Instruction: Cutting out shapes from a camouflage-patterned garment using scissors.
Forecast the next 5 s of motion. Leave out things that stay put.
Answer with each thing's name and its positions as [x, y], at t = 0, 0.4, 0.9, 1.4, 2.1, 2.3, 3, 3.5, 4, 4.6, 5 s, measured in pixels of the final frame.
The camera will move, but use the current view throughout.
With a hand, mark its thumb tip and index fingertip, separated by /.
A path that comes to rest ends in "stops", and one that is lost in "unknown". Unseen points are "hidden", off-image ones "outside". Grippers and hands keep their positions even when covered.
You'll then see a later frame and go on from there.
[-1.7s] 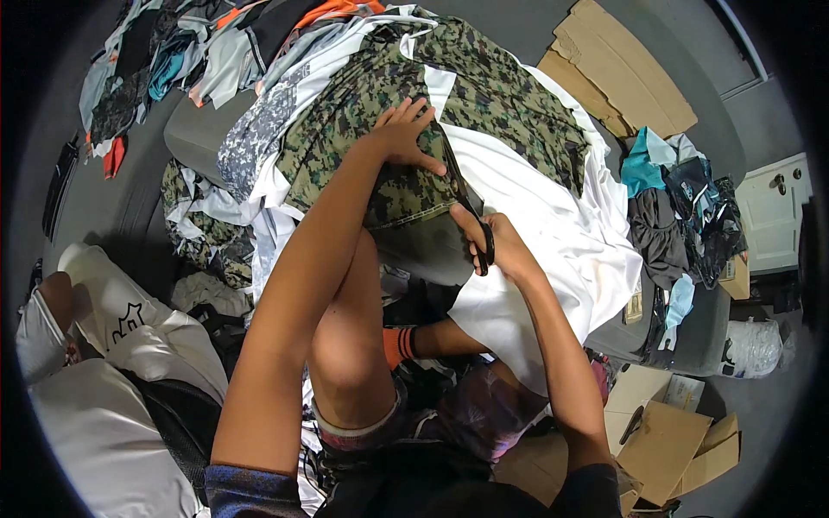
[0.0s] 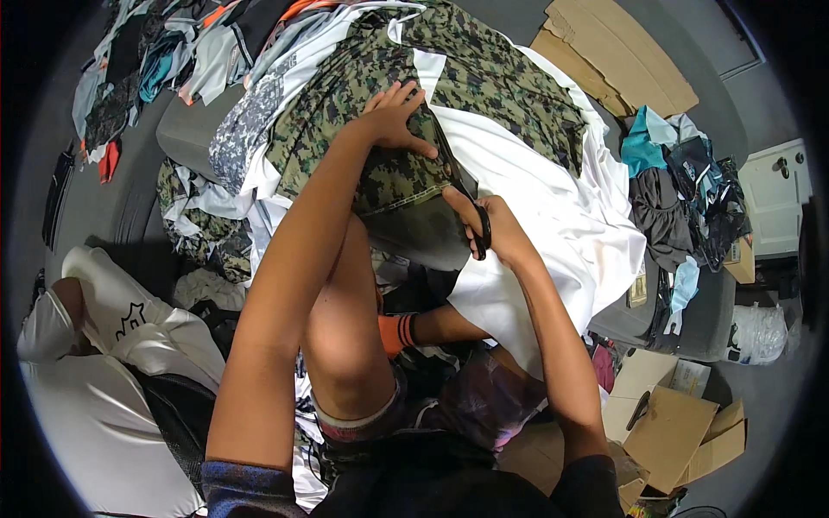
large black scissors: hidden [462, 194] [473, 272] [563, 197] [591, 246] [538, 285] [460, 261] [461, 257] [449, 236] stops
camouflage-printed white fabric sheet: hidden hidden [461, 130] [463, 135] [458, 149] [453, 150] [444, 153] [441, 149] [445, 147] hidden hidden

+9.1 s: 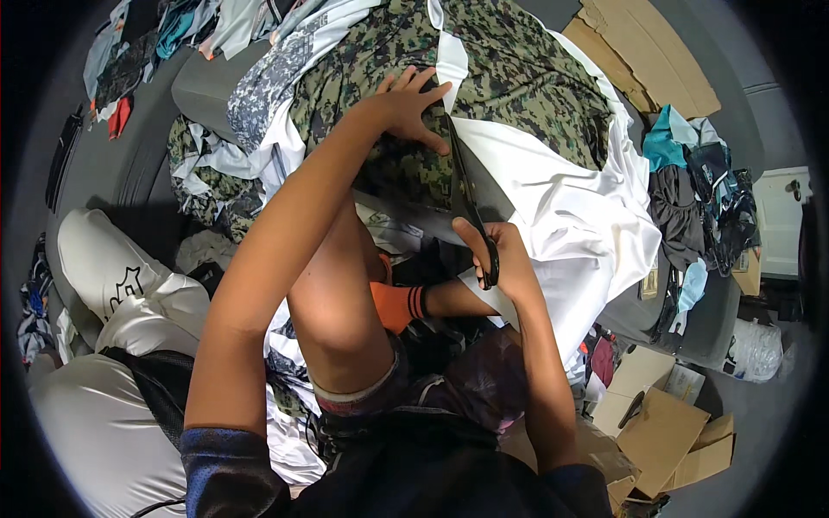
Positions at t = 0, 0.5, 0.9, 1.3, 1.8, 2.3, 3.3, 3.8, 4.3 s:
large black scissors: [470, 208] [471, 209] [471, 212] [513, 295] [626, 326] [592, 329] [615, 184] [616, 196] [616, 196]
camouflage-printed white fabric sheet: [471, 120] [471, 121] [480, 122] [488, 123] [501, 118] [544, 141] [322, 36] [409, 81] outside
right hand: [460, 224]/[480, 263] [463, 228]/[481, 266] [467, 234]/[476, 269] [504, 323]/[503, 338] [591, 339]/[588, 341] [571, 338]/[570, 339] [605, 206]/[623, 223] [497, 61]/outside unknown

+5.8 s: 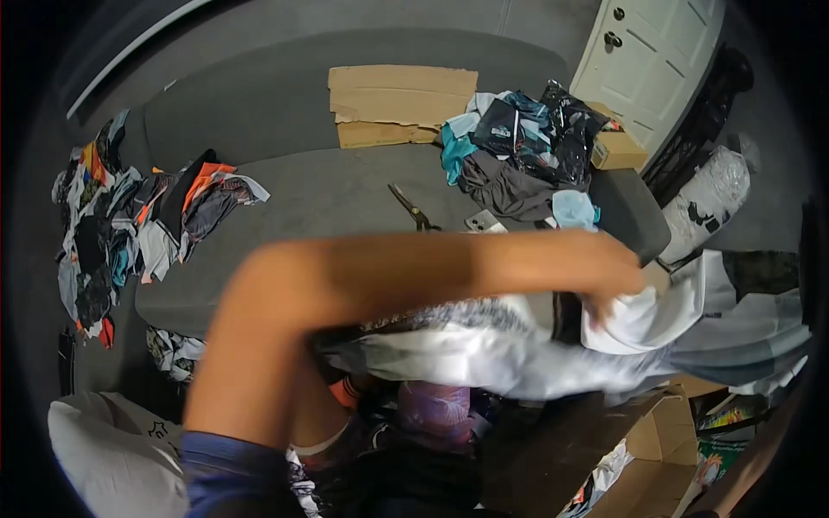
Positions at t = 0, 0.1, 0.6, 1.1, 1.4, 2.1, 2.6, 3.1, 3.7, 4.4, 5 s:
camouflage-printed white fabric sheet: [570, 350] [559, 340] [506, 94] [328, 226] [352, 231] [328, 161] [238, 202] [302, 317] [324, 280] [335, 291] [329, 300]
left hand: [595, 292]/[608, 271] [504, 214]/[523, 204] [64, 137]/[59, 137] [256, 262]/[255, 215] [346, 281]/[338, 229] [136, 146]/[131, 142] [38, 201]/[41, 194] [163, 257]/[171, 249] [301, 164]/[296, 174] [246, 257]/[239, 240] [252, 285]/[245, 274]
right hand: [531, 282]/[539, 249] [584, 279]/[594, 247] [672, 130]/[683, 112] [488, 197]/[493, 200] [518, 153]/[508, 155] [510, 133]/[526, 117] [628, 218]/[629, 196] [418, 213]/[418, 214] [402, 102]/[406, 105] [387, 212]/[385, 197] [386, 222]/[387, 207]

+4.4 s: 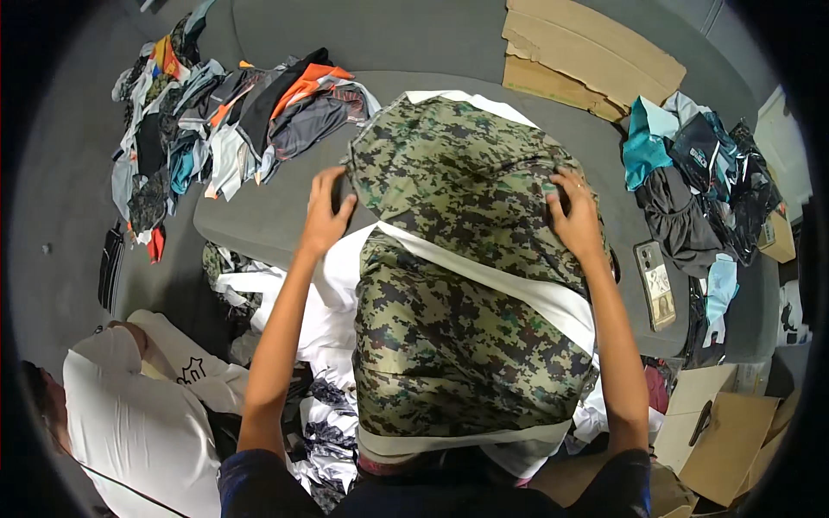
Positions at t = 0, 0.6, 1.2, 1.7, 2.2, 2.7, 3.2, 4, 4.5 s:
camouflage-printed white fabric sheet: [460, 278] [448, 285] [460, 292] [468, 206] [474, 210] [474, 210] [489, 204] [478, 195] [463, 161]
left hand: [348, 196]/[343, 171] [350, 237]/[343, 220] [360, 287]/[357, 271] [352, 18]/[345, 5] [349, 247]/[333, 204] [335, 232]/[333, 188] [457, 296]/[488, 260] [397, 224]/[397, 175] [287, 158]/[290, 155]
right hand: [552, 197]/[555, 175] [544, 206]/[550, 186] [585, 157]/[592, 156] [664, 42]/[673, 46] [525, 283]/[537, 223] [509, 400]/[537, 351] [562, 322]/[566, 320] [570, 371]/[568, 361] [626, 256]/[626, 244]

